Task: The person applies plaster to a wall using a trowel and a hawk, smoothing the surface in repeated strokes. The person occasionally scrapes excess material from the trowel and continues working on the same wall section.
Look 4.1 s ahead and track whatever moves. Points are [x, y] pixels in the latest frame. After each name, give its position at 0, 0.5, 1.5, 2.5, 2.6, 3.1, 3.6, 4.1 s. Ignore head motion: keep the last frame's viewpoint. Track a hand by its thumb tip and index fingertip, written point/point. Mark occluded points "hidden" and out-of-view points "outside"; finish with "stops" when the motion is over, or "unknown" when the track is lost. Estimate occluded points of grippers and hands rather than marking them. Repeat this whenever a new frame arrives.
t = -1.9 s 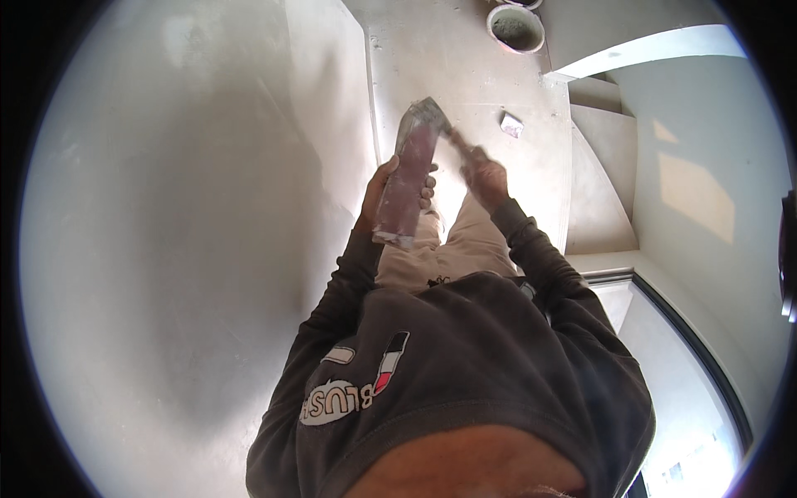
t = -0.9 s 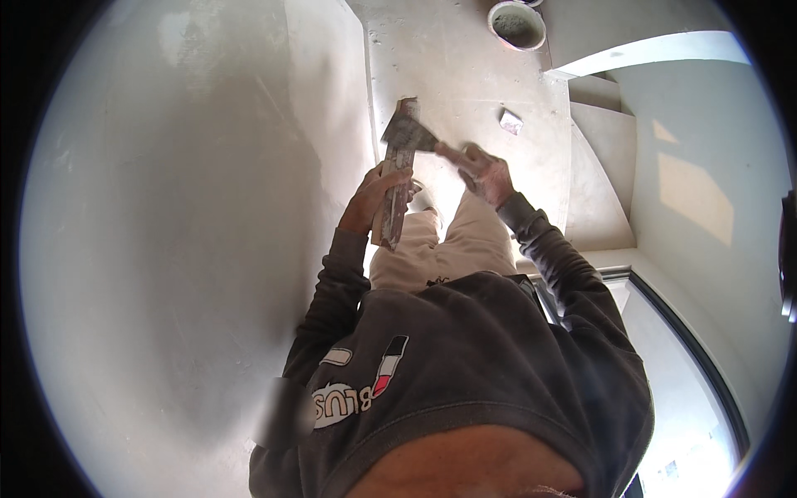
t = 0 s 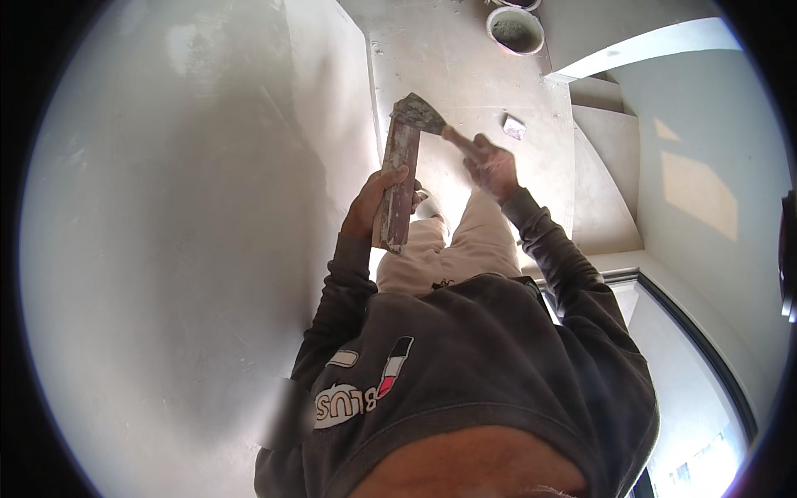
long wooden sanding block with maroon sandpaper: [397, 181] [389, 170] [392, 166] [397, 101] [399, 95] [399, 103] [397, 115] [399, 120]
metal putty knife with gray and yellow handle: [442, 128] [469, 101] [451, 114] [453, 98] [460, 86] [448, 73] [443, 80] [481, 117]
left hand: [405, 169]/[413, 180] [390, 171]/[407, 175] [375, 154]/[419, 161] [435, 128]/[404, 98] [441, 122]/[410, 92] [360, 114]/[390, 78] [352, 90]/[369, 78] [375, 99]/[360, 86]
right hand: [467, 157]/[452, 124] [472, 146]/[473, 105] [469, 151]/[464, 113] [448, 147]/[441, 112] [456, 140]/[449, 105] [464, 131]/[451, 121] [462, 134]/[455, 116] [502, 147]/[498, 112]

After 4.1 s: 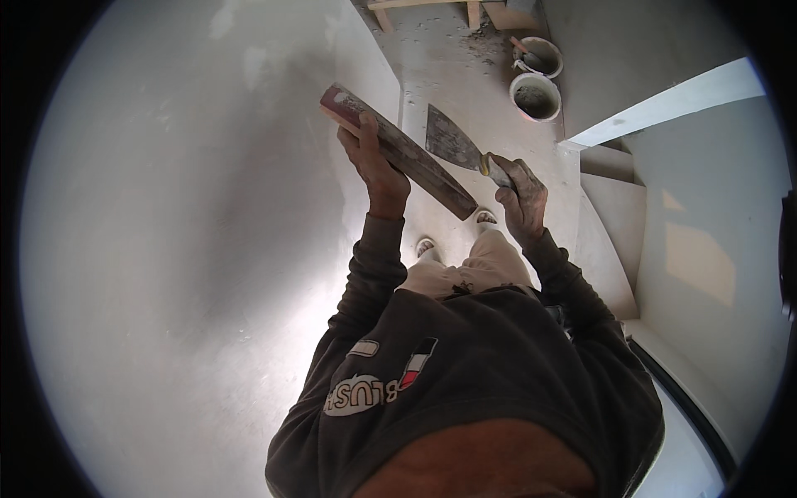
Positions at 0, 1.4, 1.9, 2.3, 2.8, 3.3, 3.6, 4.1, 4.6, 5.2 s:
long wooden sanding block with maroon sandpaper: [398, 149] [403, 153] [403, 162] [399, 163] [409, 177] [423, 190] [425, 192] [423, 190] stops
metal putty knife with gray and yellow handle: [476, 158] [500, 196] [480, 205] [521, 188] [476, 169] [446, 116] [457, 103] [476, 101] [481, 107] [482, 118]
left hand: [380, 127]/[371, 114] [348, 126]/[375, 111] [327, 133]/[381, 104] [324, 132]/[377, 103] [350, 126]/[409, 105] [379, 122]/[438, 129] [386, 121]/[441, 130] stops
right hand: [493, 190]/[492, 154] [519, 213]/[510, 196] [503, 220]/[501, 204] [525, 230]/[521, 213] [505, 198]/[501, 182] [477, 148]/[479, 128] [484, 136]/[491, 118] [500, 137]/[502, 120] [505, 141]/[507, 123] [503, 150]/[505, 133]

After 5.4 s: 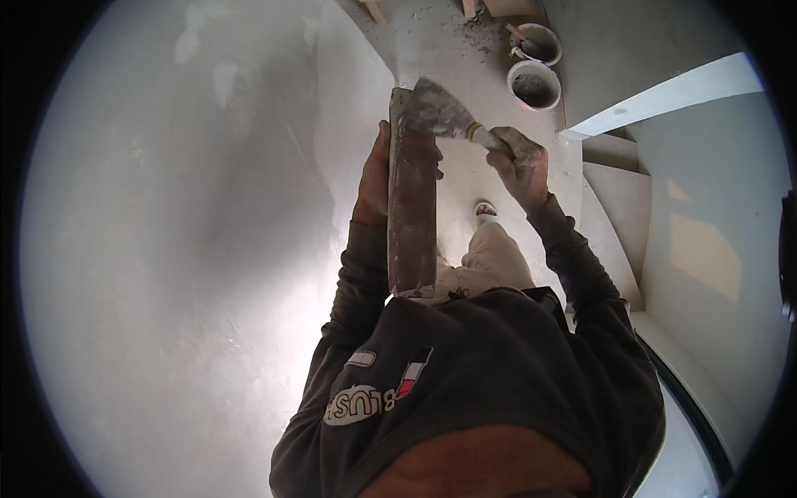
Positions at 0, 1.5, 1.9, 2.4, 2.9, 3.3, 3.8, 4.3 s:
long wooden sanding block with maroon sandpaper: [412, 193] [413, 183] [425, 190] [430, 185] [444, 184] [464, 166] [429, 162] [410, 172]
metal putty knife with gray and yellow handle: [464, 126] [451, 100] [411, 116] [408, 136] [405, 147] [362, 151] [384, 165] [379, 171]
left hand: [379, 123]/[429, 129] [369, 134]/[424, 134] [384, 140]/[450, 147] [377, 139]/[447, 138] [385, 148]/[445, 128] [350, 146]/[378, 131] [401, 153]/[406, 144] [397, 164]/[397, 157]
right hand: [491, 156]/[491, 137] [482, 135]/[470, 120] [463, 132]/[450, 123] [486, 137]/[451, 135] [466, 179]/[446, 190] [491, 165]/[457, 171] [441, 169]/[435, 141] [414, 191]/[416, 140]

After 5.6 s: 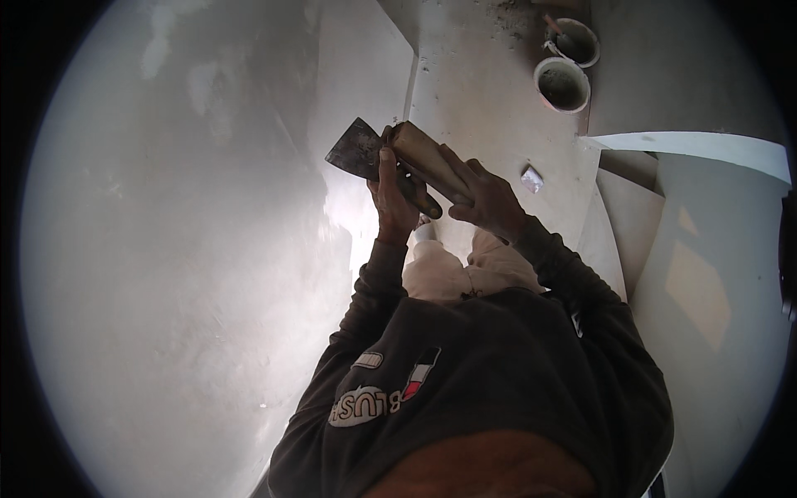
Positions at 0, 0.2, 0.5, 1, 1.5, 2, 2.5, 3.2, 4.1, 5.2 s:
long wooden sanding block with maroon sandpaper: [438, 171] [436, 165] [444, 165] [561, 238] [554, 233] [479, 133] [343, 136] [296, 153] [337, 117] [387, 149]
metal putty knife with gray and yellow handle: [382, 167] [381, 165] [383, 165] [380, 228] [384, 254] [392, 249] [401, 249] [413, 249] hidden [398, 249]
left hand: [395, 150]/[398, 135] [397, 153]/[398, 139] [396, 148]/[397, 136] [387, 227]/[385, 236] [395, 261]/[390, 264] [400, 258]/[391, 260] [418, 267]/[410, 264] [410, 266]/[402, 259] [405, 263]/[397, 259] [399, 263]/[391, 253]
right hand: [450, 214]/[446, 145] [449, 205]/[444, 143] [464, 202]/[453, 141] [555, 239]/[568, 216] [550, 230]/[564, 208] [481, 128]/[499, 108] [345, 171]/[362, 121] [305, 188]/[321, 135] [330, 136]/[357, 92] [382, 143]/[404, 131]

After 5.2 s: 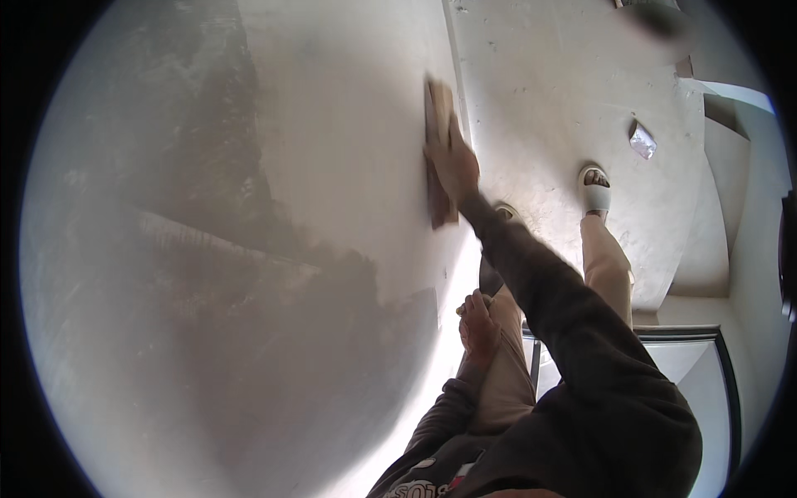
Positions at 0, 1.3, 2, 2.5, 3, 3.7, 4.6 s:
long wooden sanding block with maroon sandpaper: [440, 153] [441, 132] [465, 171] [460, 159] [445, 163] [444, 119] [367, 118]
left hand: [492, 306]/[479, 294] [486, 302]/[468, 293] [483, 296]/[466, 288] [482, 299]/[464, 290] [482, 296]/[464, 287] [484, 293]/[466, 285] [489, 302]/[472, 289]
right hand: [428, 148]/[456, 115] [429, 128]/[453, 100] [454, 148]/[470, 134] [451, 141]/[463, 129] [435, 158]/[457, 130] [435, 115]/[454, 86] [370, 148]/[388, 78]

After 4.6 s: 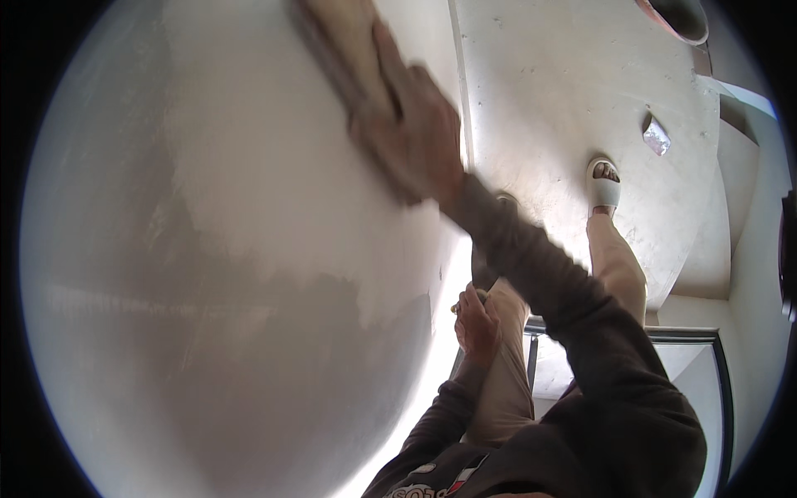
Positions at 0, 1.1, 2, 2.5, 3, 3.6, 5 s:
long wooden sanding block with maroon sandpaper: [359, 81] [436, 88] [502, 155] [572, 190] [581, 133] [456, 73] [444, 67]
metal putty knife with gray and yellow handle: [481, 281] [464, 278] [469, 265] [479, 264] [462, 241] [457, 268] [451, 252]
left hand: [488, 299]/[470, 283] [474, 287]/[454, 278] [479, 274]/[461, 265] [482, 268]/[472, 257] [467, 253]/[458, 247] [468, 249]/[464, 260] [462, 225]/[452, 247]
right hand: [361, 117]/[388, 35] [427, 84]/[453, 53] [494, 143]/[511, 121] [583, 177]/[579, 170] [588, 120]/[595, 104] [450, 84]/[468, 41] [433, 61]/[458, 41]

